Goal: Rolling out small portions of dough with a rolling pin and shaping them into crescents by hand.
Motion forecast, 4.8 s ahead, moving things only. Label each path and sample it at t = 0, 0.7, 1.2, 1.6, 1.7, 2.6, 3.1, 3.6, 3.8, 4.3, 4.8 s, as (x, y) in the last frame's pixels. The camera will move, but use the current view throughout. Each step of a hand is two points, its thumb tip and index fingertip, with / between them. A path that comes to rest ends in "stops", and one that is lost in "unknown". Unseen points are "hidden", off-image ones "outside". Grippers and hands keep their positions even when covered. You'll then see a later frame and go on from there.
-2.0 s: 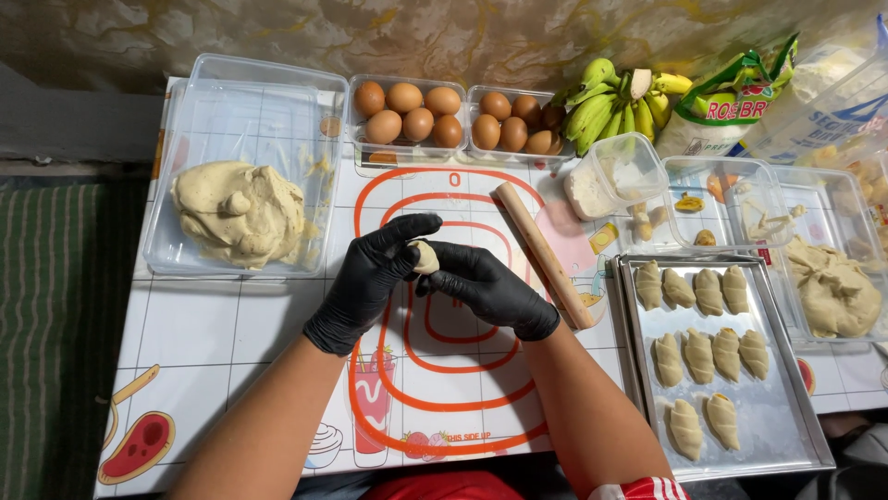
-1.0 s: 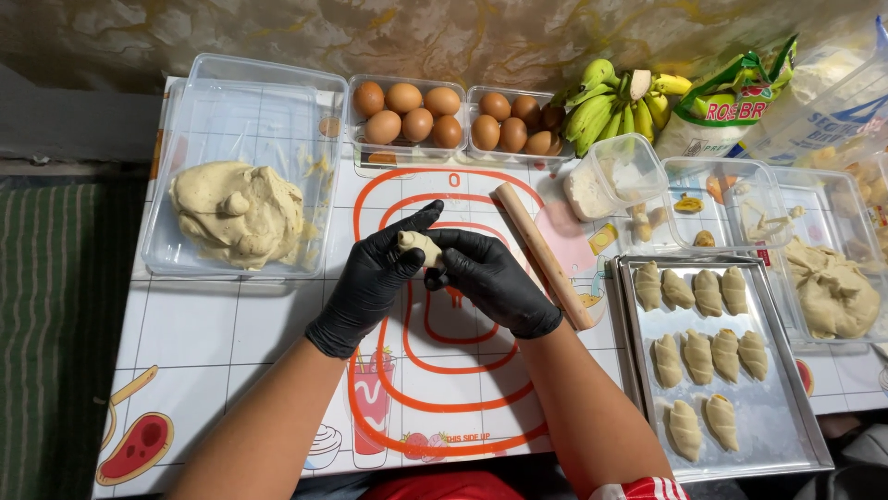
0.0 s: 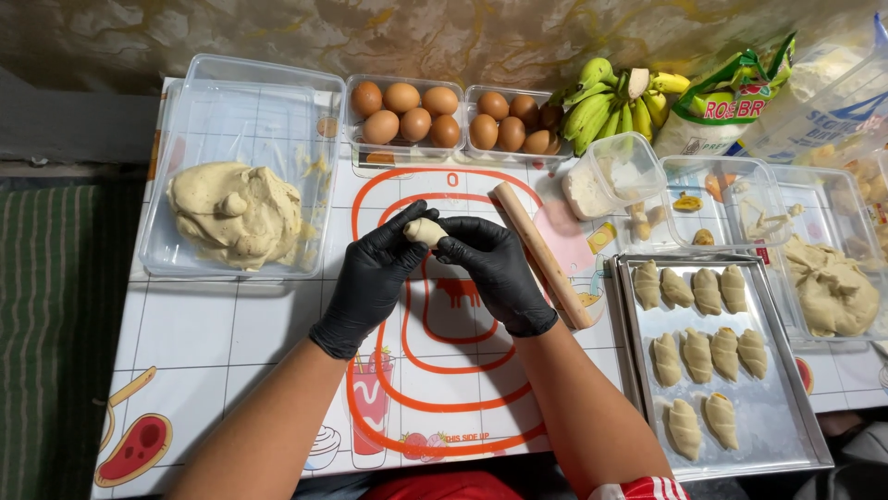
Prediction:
rolled dough crescent: (425, 232) (424, 231) (422, 234) (431, 233) (431, 233) (431, 242) (426, 236) (477, 231) (554, 350) (764, 409) (755, 415)
left hand: (425, 243)/(420, 204) (428, 240)/(421, 203) (425, 244)/(417, 203) (423, 236)/(417, 199) (421, 237)/(414, 203) (418, 234)/(419, 212) (433, 248)/(416, 213) (389, 231)/(407, 210) (402, 243)/(414, 221) (407, 248)/(418, 227) (406, 248)/(420, 228)
right hand: (438, 239)/(441, 219) (432, 244)/(444, 204) (430, 248)/(427, 214) (445, 236)/(439, 208) (445, 237)/(438, 210) (447, 242)/(435, 218) (416, 274)/(422, 212) (464, 256)/(473, 210) (538, 374)/(548, 324) (752, 418)/(766, 396) (740, 429)/(757, 402)

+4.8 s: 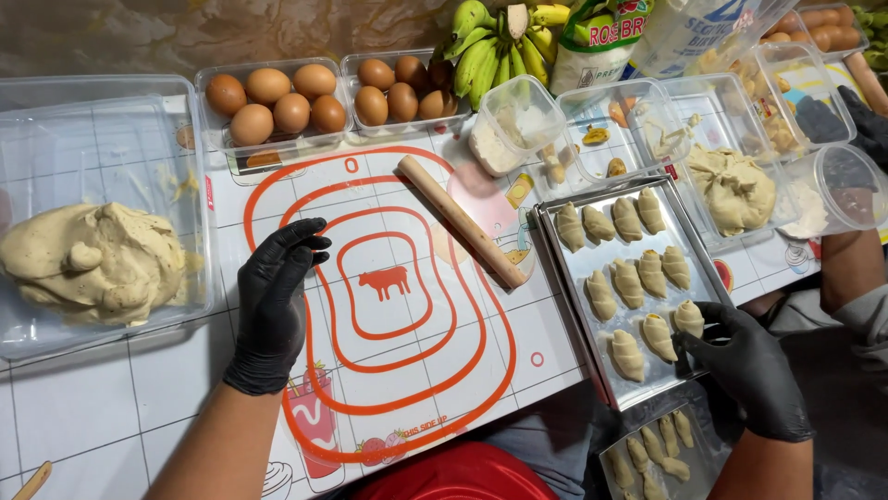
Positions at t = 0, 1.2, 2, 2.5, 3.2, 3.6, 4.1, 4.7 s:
wooden rolling pin: (462, 222) (450, 219) (443, 224) (445, 220) (446, 220) (443, 220) (441, 225) (435, 234)
large mound of dough: (94, 261) (94, 261) (94, 261) (94, 261) (115, 262) (106, 265) (114, 271) (116, 266)
left hand: (306, 250)/(317, 224) (363, 264)/(355, 240) (107, 265)/(100, 225) (192, 247)/(124, 173) (161, 197)/(123, 210) (124, 186)/(126, 202) (76, 160)/(120, 213) (126, 188)/(125, 192)
right hand: (676, 339)/(687, 309) (464, 255)/(473, 218) (446, 258)/(454, 224) (450, 265)/(456, 223) (451, 266)/(457, 222) (451, 265)/(456, 221) (452, 261)/(453, 224) (476, 224)/(493, 207)

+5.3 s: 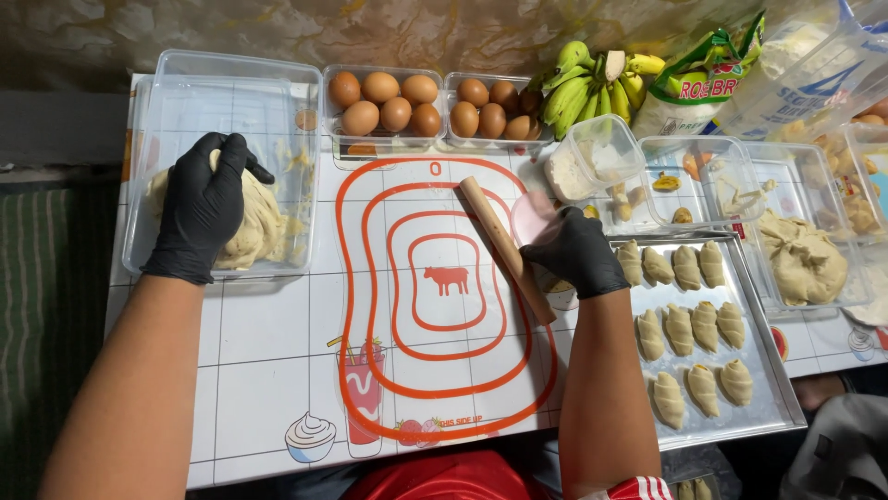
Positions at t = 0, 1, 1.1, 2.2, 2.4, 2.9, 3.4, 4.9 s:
pink dough scraper: (536, 225) (534, 209) (450, 194) (210, 161) (211, 160) (214, 182) (225, 194) (566, 241)
small dough portion: hidden (203, 178) (203, 179) (188, 181) (190, 179) (195, 195) (204, 196) hidden
large mound of dough: (247, 218) (231, 223) (229, 222) (202, 232) (203, 231) (214, 241) (223, 217) (223, 217)
left hand: (237, 137)/(247, 171) (223, 178)/(209, 153) (219, 178)/(204, 148) (81, 178)/(163, 135) (89, 177)/(165, 134) (92, 191)/(151, 148) (97, 183)/(133, 142) (353, 180)/(361, 246)
right hand: (535, 250)/(548, 252) (535, 229)/(560, 212) (449, 209)/(472, 162) (217, 170)/(235, 132) (218, 163)/(236, 130) (218, 185)/(232, 180) (227, 194)/(242, 192) (570, 254)/(598, 217)

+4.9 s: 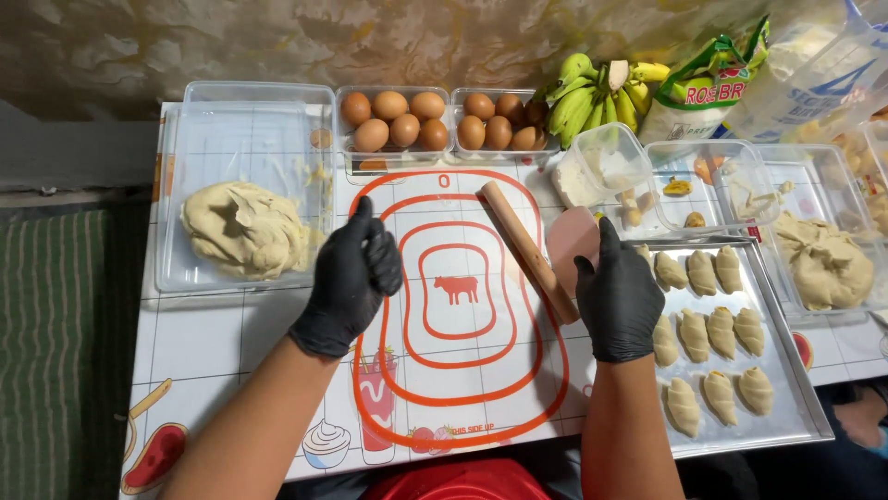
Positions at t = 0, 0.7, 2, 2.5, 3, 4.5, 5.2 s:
wooden rolling pin: (530, 251) (530, 251) (530, 251) (530, 251) (530, 251) (459, 263) (462, 288)
left hand: (362, 196)/(371, 258) (409, 228)/(468, 238) (456, 317)/(441, 245) (457, 307)/(439, 247) (463, 307)/(434, 240) (421, 253)/(430, 210) (440, 320)/(435, 247)
right hand: (578, 262)/(605, 225) (467, 279)/(449, 258) (468, 322)/(460, 258) (469, 316)/(458, 253) (476, 306)/(483, 241) (481, 275)/(466, 248) (483, 324)/(480, 256)

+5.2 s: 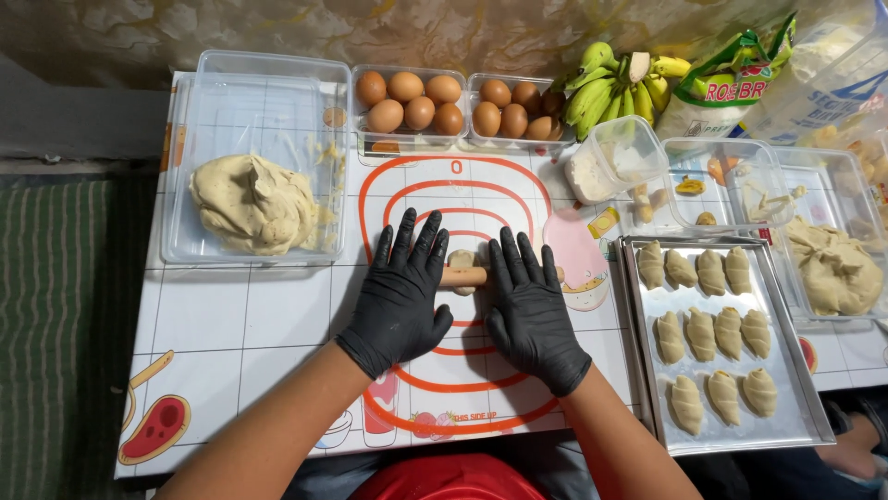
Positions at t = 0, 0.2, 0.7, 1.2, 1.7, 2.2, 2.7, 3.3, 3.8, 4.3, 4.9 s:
wooden rolling pin: (469, 276) (471, 290) (470, 285) (471, 263) (469, 311) (470, 304) (469, 311) (471, 304) (462, 278) (468, 259) (463, 237)
small dough portion: (463, 269) (463, 269) (463, 269) (468, 263) (469, 308) (462, 280) (460, 276) (468, 266) (464, 246) stops
left hand: (446, 306)/(445, 233) (449, 347)/(449, 261) (464, 327)/(443, 254) (460, 268)/(438, 209) (452, 355)/(451, 282) (425, 320)/(442, 291) (427, 311)/(441, 298) (429, 297)/(429, 285) (416, 280)/(431, 262) (445, 279)/(434, 222) (451, 246)/(433, 179)
right hand: (489, 314)/(489, 244) (491, 347)/(492, 272) (491, 311)/(485, 259) (484, 273)/(479, 225) (492, 347)/(495, 284) (464, 273)/(462, 267) (457, 259)/(458, 252) (473, 252)/(469, 235) (482, 284)/(475, 267) (489, 235)/(480, 210) (484, 199)/(475, 187)

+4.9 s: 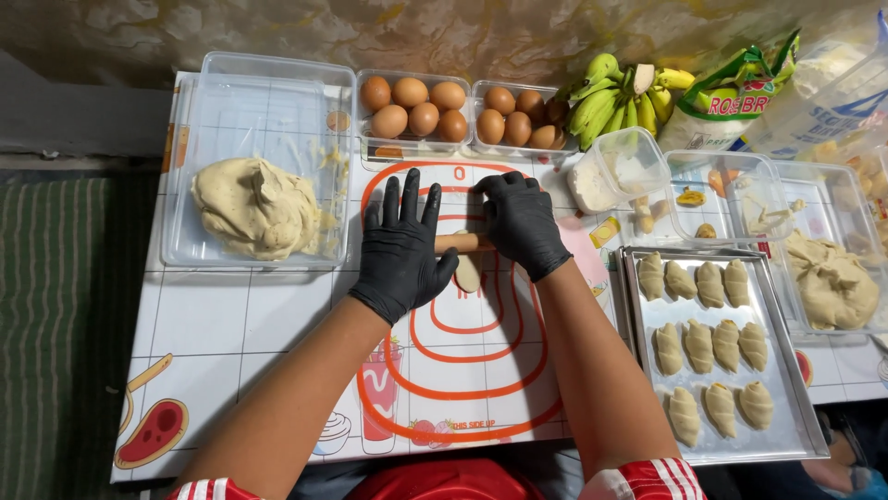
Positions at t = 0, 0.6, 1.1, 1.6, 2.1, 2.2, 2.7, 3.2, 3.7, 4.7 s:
wooden rolling pin: (466, 243) (464, 226) (463, 216) (464, 211) (467, 232) (466, 233) (466, 239) (468, 253) (463, 265) (470, 295)
left hand: (454, 252)/(438, 185) (438, 200)/(430, 175) (425, 182)/(426, 167) (446, 165)/(427, 175) (458, 180)/(430, 191) (455, 193)/(432, 195) (455, 200)/(441, 185) (459, 239)/(445, 179) (461, 288)/(448, 211) (455, 361)/(454, 269)
right hand: (488, 205)/(478, 193) (483, 184)/(489, 179) (480, 165)/(489, 168) (484, 165)/(495, 176) (485, 170)/(493, 181) (484, 170)/(491, 177) (476, 186)/(477, 165) (476, 212)/(482, 177) (476, 239)/(487, 200) (471, 306)/(488, 252)

